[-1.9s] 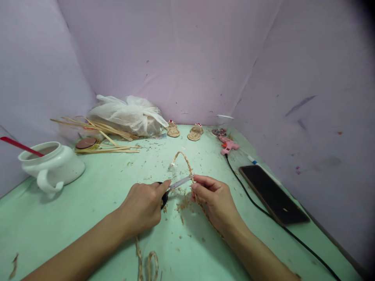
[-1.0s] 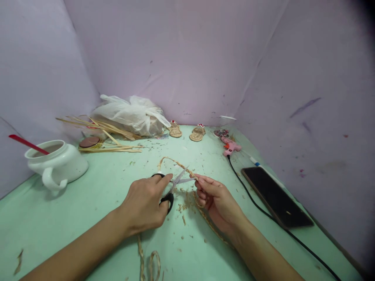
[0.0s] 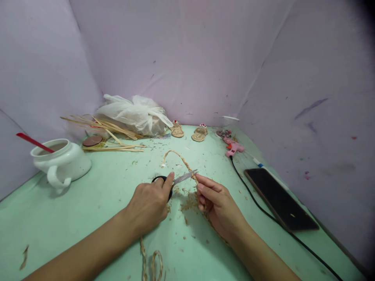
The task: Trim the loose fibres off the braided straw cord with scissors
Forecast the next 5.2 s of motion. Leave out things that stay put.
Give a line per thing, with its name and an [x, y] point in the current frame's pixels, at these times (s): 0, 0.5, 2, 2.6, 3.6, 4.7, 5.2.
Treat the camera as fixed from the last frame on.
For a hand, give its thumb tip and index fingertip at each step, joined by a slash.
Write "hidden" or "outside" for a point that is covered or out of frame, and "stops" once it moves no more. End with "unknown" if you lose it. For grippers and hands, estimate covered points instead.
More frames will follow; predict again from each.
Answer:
black-handled scissors: [173, 183] [159, 167] [153, 147] [169, 170] [175, 179] [146, 166] [130, 166]
braided straw cord: [194, 176] [195, 174] [179, 182] [193, 176] [195, 172] [192, 170] [188, 174]
left hand: [159, 197]/[172, 175] [167, 176]/[164, 168] [164, 156]/[158, 147] [167, 178]/[169, 164] [163, 189]/[177, 175] [142, 174]/[146, 171] [163, 171]/[167, 147]
right hand: [197, 184]/[192, 174] [196, 185]/[194, 178] [182, 189]/[180, 185] [191, 180]/[191, 174] [194, 177]/[195, 170] [193, 180]/[191, 173] [189, 184]/[187, 176]

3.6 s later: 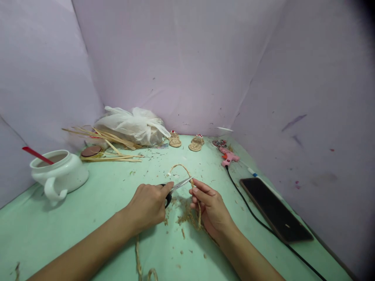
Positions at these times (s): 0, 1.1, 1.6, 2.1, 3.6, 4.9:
black-handled scissors: [172, 190] [144, 177] [128, 177] [128, 177] [128, 177] [144, 177]
braided straw cord: [192, 183] [189, 181] [185, 185] [170, 196] [174, 199] [184, 191]
left hand: [160, 201]/[174, 186] [140, 185]/[143, 182] [161, 182]/[165, 158] unknown
right hand: [191, 188]/[192, 180] [190, 191]/[188, 183] [186, 195]/[185, 187] [177, 208]/[175, 208] [175, 208]/[171, 217] [181, 195]/[181, 195]

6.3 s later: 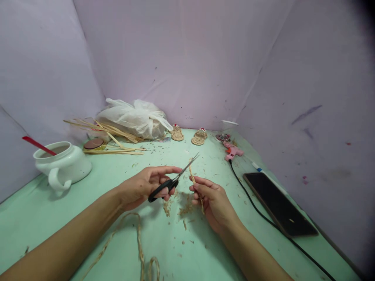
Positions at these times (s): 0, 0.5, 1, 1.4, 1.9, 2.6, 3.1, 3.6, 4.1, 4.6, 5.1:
black-handled scissors: [175, 180] [177, 190] [177, 189] [177, 190] [177, 190] [136, 160] [133, 161] stops
braided straw cord: [194, 182] [191, 180] [190, 178] [189, 179] [189, 177] [192, 181] [178, 188] [172, 180] [169, 188] [174, 193] [185, 202]
left hand: [172, 190]/[181, 174] [170, 199]/[178, 180] [169, 199]/[178, 179] [168, 201]/[178, 181] [166, 202]/[183, 189] [133, 164]/[133, 164] [184, 178]/[182, 183] [162, 160]/[163, 166] [165, 165]/[163, 175] [177, 175]/[179, 183] [189, 190]/[185, 204]
right hand: [193, 184]/[192, 179] [191, 185]/[191, 184] [189, 186]/[190, 188] [189, 188]/[190, 189] [189, 187]/[190, 188] [191, 181]/[191, 179] [179, 196]/[180, 190] [187, 196]/[182, 203] [177, 212]/[172, 216] [177, 198]/[175, 211] [196, 186]/[186, 179]

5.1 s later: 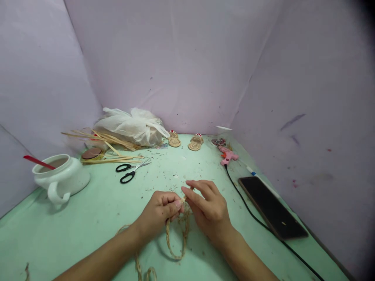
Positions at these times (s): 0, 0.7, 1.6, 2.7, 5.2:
braided straw cord: [183, 212] [192, 208] [192, 211] [185, 222] [204, 209]
left hand: [186, 201]/[182, 214] [194, 210]/[192, 221] [192, 212]/[189, 225] [180, 195]/[175, 203] unknown
right hand: [193, 195]/[183, 189] [198, 186]/[197, 187] [198, 185]/[193, 183] [198, 190]/[191, 185] [242, 177]/[235, 180]

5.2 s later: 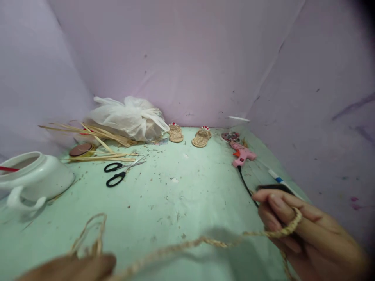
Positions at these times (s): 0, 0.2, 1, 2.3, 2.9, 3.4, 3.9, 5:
braided straw cord: [205, 241] [166, 159] [125, 169] [137, 167] [126, 159] [130, 158] [129, 158] [128, 155]
right hand: [270, 197]/[257, 198] [250, 182]/[241, 181] [179, 213]/[179, 233] [199, 185]/[197, 186] [195, 191]/[191, 186] [222, 174]/[220, 173] [207, 179]/[205, 189] [188, 191]/[188, 195]

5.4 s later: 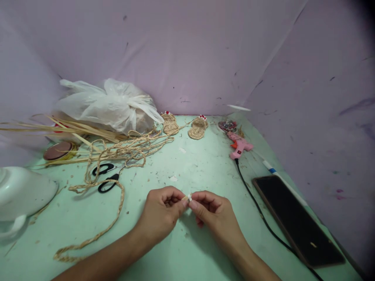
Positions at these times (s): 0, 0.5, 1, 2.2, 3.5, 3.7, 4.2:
left hand: [191, 201]/[187, 205] [187, 199]/[186, 197] [187, 201]/[185, 202] [183, 207]/[189, 211] [186, 206]/[190, 213] [183, 206]/[188, 213] [184, 204]/[192, 214]
right hand: [189, 201]/[188, 202] [191, 197]/[191, 205] [191, 198]/[190, 201] [192, 207]/[183, 205] [192, 208]/[186, 211] stops

